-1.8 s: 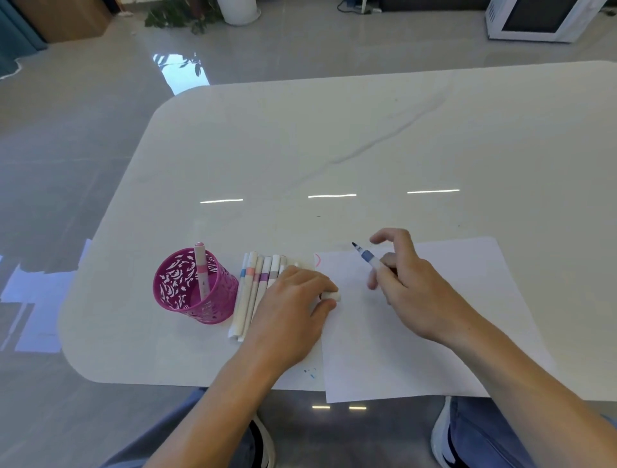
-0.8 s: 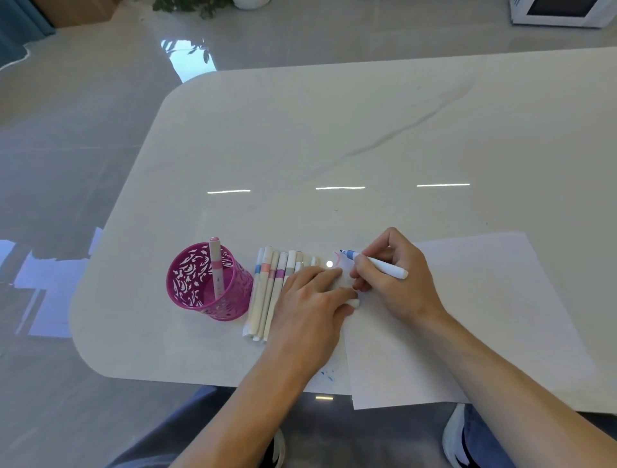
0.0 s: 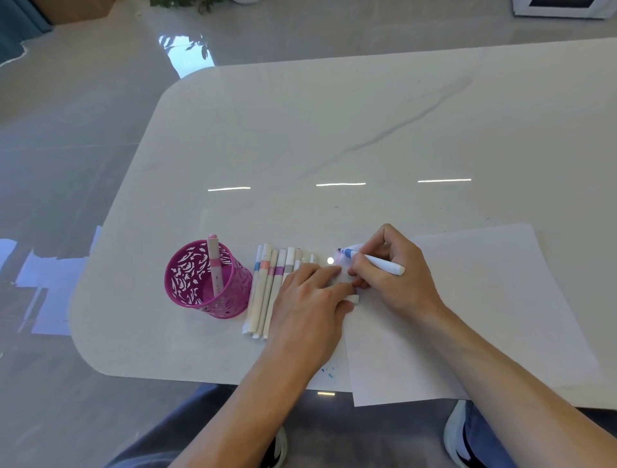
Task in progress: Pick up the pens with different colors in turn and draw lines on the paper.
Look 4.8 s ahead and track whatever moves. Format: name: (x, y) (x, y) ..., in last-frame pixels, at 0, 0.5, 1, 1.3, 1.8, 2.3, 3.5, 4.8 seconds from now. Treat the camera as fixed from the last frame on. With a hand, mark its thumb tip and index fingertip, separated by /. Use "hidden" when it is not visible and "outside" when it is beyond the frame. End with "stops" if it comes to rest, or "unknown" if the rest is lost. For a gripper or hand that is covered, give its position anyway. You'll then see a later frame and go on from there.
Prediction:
white marker with dark blue band: (375, 262) (372, 262) (375, 263) (376, 264) (376, 267) (391, 247) (401, 269) (334, 257)
left hand: (347, 305)/(352, 292) (347, 302)/(353, 293) (347, 303)/(352, 295) (347, 302)/(351, 294) (347, 302)/(351, 293) (351, 300)/(352, 293) (353, 287)/(368, 282) (309, 259)/(312, 249)
right hand: (357, 257)/(367, 257) (352, 254)/(365, 257) (357, 259)/(367, 257) (355, 260)/(368, 258) (357, 265)/(366, 262) (370, 244)/(374, 241) (392, 262)/(391, 274) (377, 256)/(370, 263)

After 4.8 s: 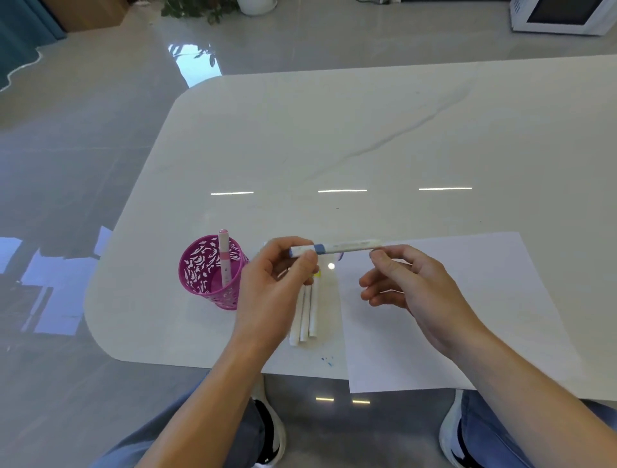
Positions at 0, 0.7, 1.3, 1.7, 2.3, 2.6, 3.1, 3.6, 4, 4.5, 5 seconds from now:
white marker with dark blue band: (335, 248) (217, 224) (233, 245) (230, 255) stops
white marker with yellow band: (314, 303) (314, 303) (314, 303) (314, 303) (314, 303) (314, 303) (314, 303) (348, 277) (402, 283) (399, 279) (393, 282)
left hand: (313, 253)/(315, 244) (214, 226)/(226, 207) (234, 244)/(233, 226) (285, 262)/(288, 242) (316, 284)/(309, 268) (315, 293)/(312, 265) (344, 290)/(332, 282) (347, 288)/(339, 276) (382, 279)/(372, 261) (366, 280)/(364, 280) (348, 278)/(356, 292)
right hand: (375, 252)/(369, 259) (372, 272)/(368, 269) (368, 276)/(363, 271) (371, 277)/(366, 271) (367, 282)/(361, 275) (370, 284)/(362, 277) (372, 286)/(362, 279) (359, 277)/(355, 282) (371, 259)/(361, 259) (366, 283)/(378, 289) (359, 285)/(400, 301)

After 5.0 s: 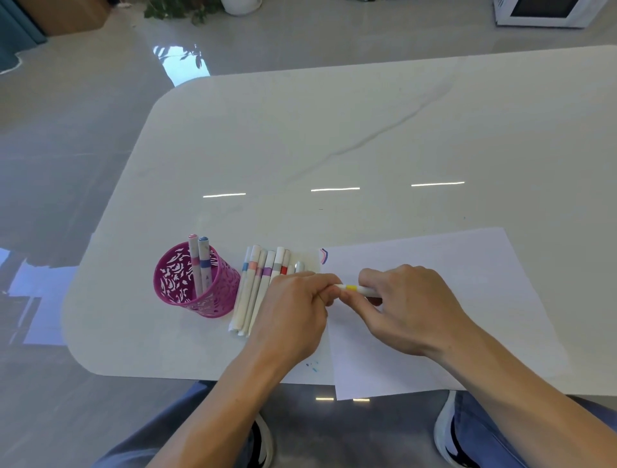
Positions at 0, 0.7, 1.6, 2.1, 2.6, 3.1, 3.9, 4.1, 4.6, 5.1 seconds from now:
white marker with yellow band: (358, 290) (369, 252) (359, 258) (355, 260) (358, 262) (360, 265) (394, 240) (396, 251) (385, 256) (371, 262)
left hand: (329, 281)/(339, 295) (327, 292)/(332, 284) (326, 295)/(332, 290) (327, 297)/(331, 292) (327, 296)/(330, 289) (327, 295)/(331, 290) (325, 286)/(328, 277) (324, 277)/(326, 268) (334, 285)/(340, 273) (329, 281)/(341, 272)
right hand: (340, 288)/(382, 303) (377, 255)/(356, 240) (347, 255)/(354, 257) (340, 253)/(351, 257) (344, 256)/(354, 258) (345, 262)/(355, 264) (370, 236)/(373, 236) (383, 247)/(373, 252) (379, 254)/(373, 262) (370, 255)/(364, 270)

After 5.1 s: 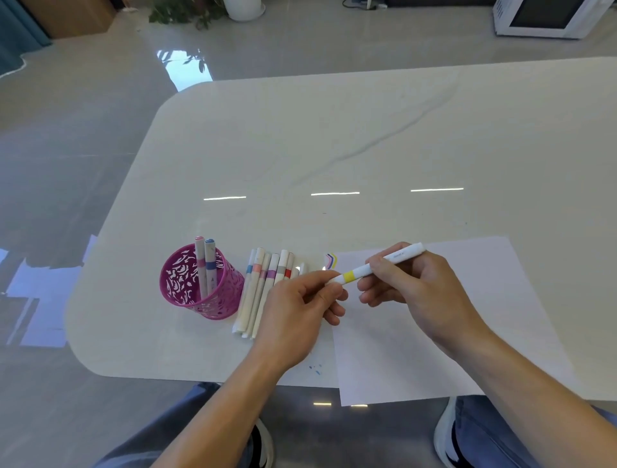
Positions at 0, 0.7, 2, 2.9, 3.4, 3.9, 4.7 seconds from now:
white marker with yellow band: (376, 265) (353, 257) (217, 247) (215, 266) stops
white marker with green band: (303, 269) (303, 269) (303, 269) (303, 269) (317, 283) (348, 296) (369, 286)
left hand: (334, 284)/(346, 275) (323, 266)/(323, 256) (213, 247)/(210, 242) (303, 295)/(304, 278) (316, 292)/(309, 284) (352, 283)/(332, 249) (352, 282)/(348, 291)
right hand: (374, 259)/(369, 273) (369, 260)/(359, 269) (366, 276)/(362, 267) (365, 274)/(363, 266) (365, 276)/(362, 269) (348, 273)/(338, 282) (358, 288)/(365, 296)

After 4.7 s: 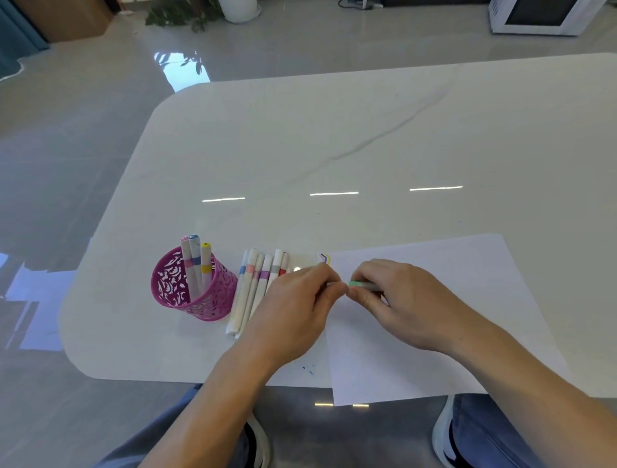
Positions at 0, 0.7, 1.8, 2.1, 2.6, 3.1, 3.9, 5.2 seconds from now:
white marker with green band: (361, 285) (341, 285) (361, 245) (341, 252) (352, 258) (348, 259) (348, 263) (377, 248)
left hand: (343, 281)/(340, 290) (330, 280)/(339, 294) (325, 292)/(324, 289) (330, 299)/(329, 294) (330, 301)/(329, 293) (330, 302)/(328, 293) (329, 303)/(329, 292) (318, 278)/(324, 270)
right hand: (350, 287)/(358, 296) (340, 289)/(374, 300) (366, 247)/(350, 239) (340, 262)/(335, 249) (352, 260)/(361, 263) (347, 260)/(358, 263) (347, 268)/(358, 268) (377, 248)/(369, 257)

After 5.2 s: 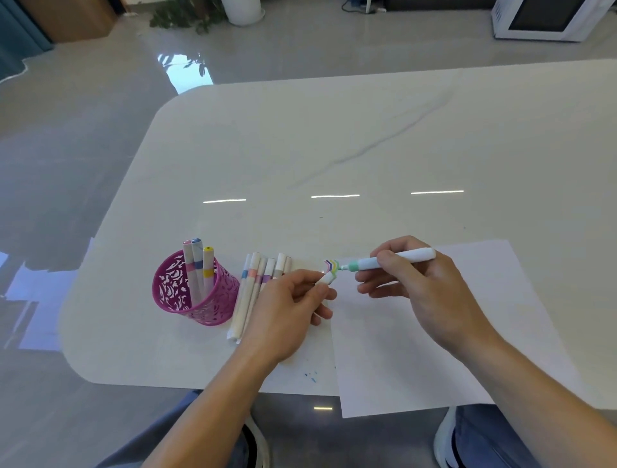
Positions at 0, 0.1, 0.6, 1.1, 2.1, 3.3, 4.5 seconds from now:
white marker with green band: (389, 260) (388, 262) (376, 274) (369, 270) (227, 243) (196, 262) (194, 274)
left hand: (321, 284)/(327, 276) (321, 287)/(328, 275) (331, 292)/(339, 285) (322, 285)/(329, 278) (208, 234)/(210, 210) (214, 249)/(194, 232) (302, 284)/(303, 270)
right hand: (382, 254)/(374, 263) (381, 256)/(373, 266) (372, 266)/(367, 280) (366, 263)/(353, 275) (362, 286)/(363, 282) (366, 293)/(365, 282) (369, 293)/(367, 279)

